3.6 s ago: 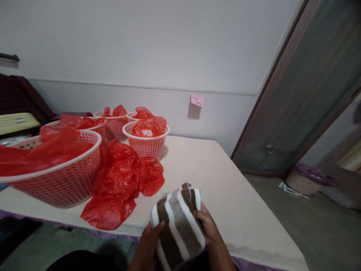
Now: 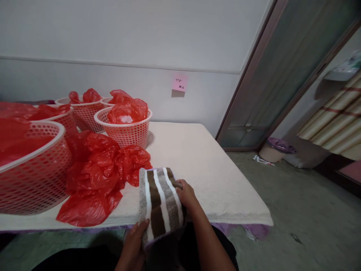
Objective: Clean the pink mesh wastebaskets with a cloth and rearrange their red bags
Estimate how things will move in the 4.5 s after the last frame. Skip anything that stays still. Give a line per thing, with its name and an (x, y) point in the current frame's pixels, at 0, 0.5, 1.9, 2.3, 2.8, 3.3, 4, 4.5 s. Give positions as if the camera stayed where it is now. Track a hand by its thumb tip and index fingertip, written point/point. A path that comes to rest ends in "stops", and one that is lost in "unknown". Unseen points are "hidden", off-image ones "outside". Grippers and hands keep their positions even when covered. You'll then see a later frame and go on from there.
brown and white striped cloth: (160, 203) (161, 205) (154, 185) (153, 185) (153, 186) (157, 185) stops
left hand: (152, 219)/(153, 218) (153, 226)/(152, 219) (142, 189)/(142, 187) (141, 194)/(138, 189) (138, 190)/(135, 183) (140, 185)/(136, 180) (139, 188)/(137, 181) (139, 190)/(140, 181)
right hand: (178, 189)/(176, 182) (178, 187)/(177, 186) (175, 186)/(174, 193) (170, 189)/(174, 191) (175, 183)/(174, 187) (181, 184)/(178, 183) (167, 186)/(165, 177) (167, 186)/(165, 180)

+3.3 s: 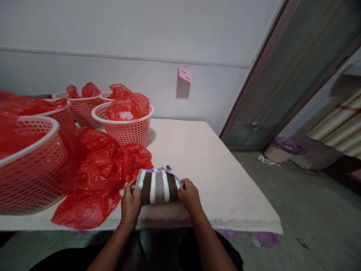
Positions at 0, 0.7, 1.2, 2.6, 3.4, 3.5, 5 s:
left hand: (139, 187)/(135, 180) (138, 189)/(137, 182) (138, 192)/(140, 182) (137, 191)/(139, 183) (138, 190)/(140, 185) (138, 190)/(140, 185) (142, 196)/(143, 188)
right hand: (183, 186)/(180, 184) (168, 187)/(166, 178) (168, 187)/(166, 181) (170, 187)/(167, 184) stops

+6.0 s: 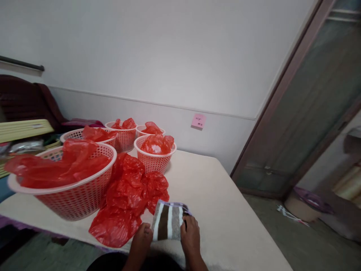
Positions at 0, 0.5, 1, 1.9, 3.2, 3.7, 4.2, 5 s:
filled red plastic bag: (157, 145) (157, 145) (157, 145) (157, 145) (157, 145) (159, 143) (162, 142) (170, 130)
left hand: (153, 228)/(152, 231) (135, 144)/(151, 172) (128, 138)/(148, 172) unknown
right hand: (184, 221)/(182, 221) (232, 142)/(207, 163) (259, 134)/(222, 165) (202, 177)/(198, 188) (189, 226)/(188, 220) stops

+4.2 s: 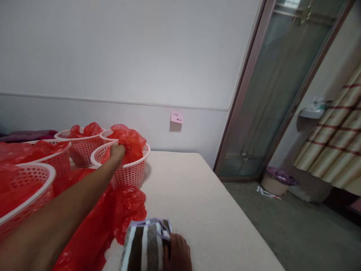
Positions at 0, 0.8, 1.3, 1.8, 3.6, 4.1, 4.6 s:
filled red plastic bag: (129, 148) (133, 133) (172, 168) (195, 217) (193, 160) (193, 160) (188, 155)
left hand: (127, 139)/(128, 141) (127, 105)/(127, 97) (170, 118)/(167, 117) (181, 218)/(180, 209) unknown
right hand: (169, 246)/(169, 236) (170, 246)/(169, 235) (171, 249)/(170, 238) (170, 246)/(173, 235) (188, 180)/(189, 172) (199, 179)/(199, 176) (182, 190)/(181, 187)

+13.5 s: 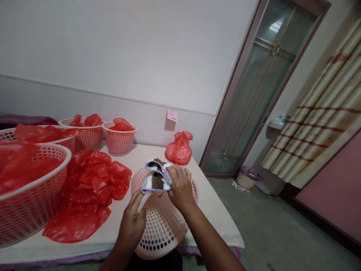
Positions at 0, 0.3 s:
brown and white striped cloth: (158, 178) (171, 170)
left hand: (143, 206)/(149, 188) (136, 207)/(139, 191)
right hand: (171, 182)/(166, 170) (180, 180)/(177, 173)

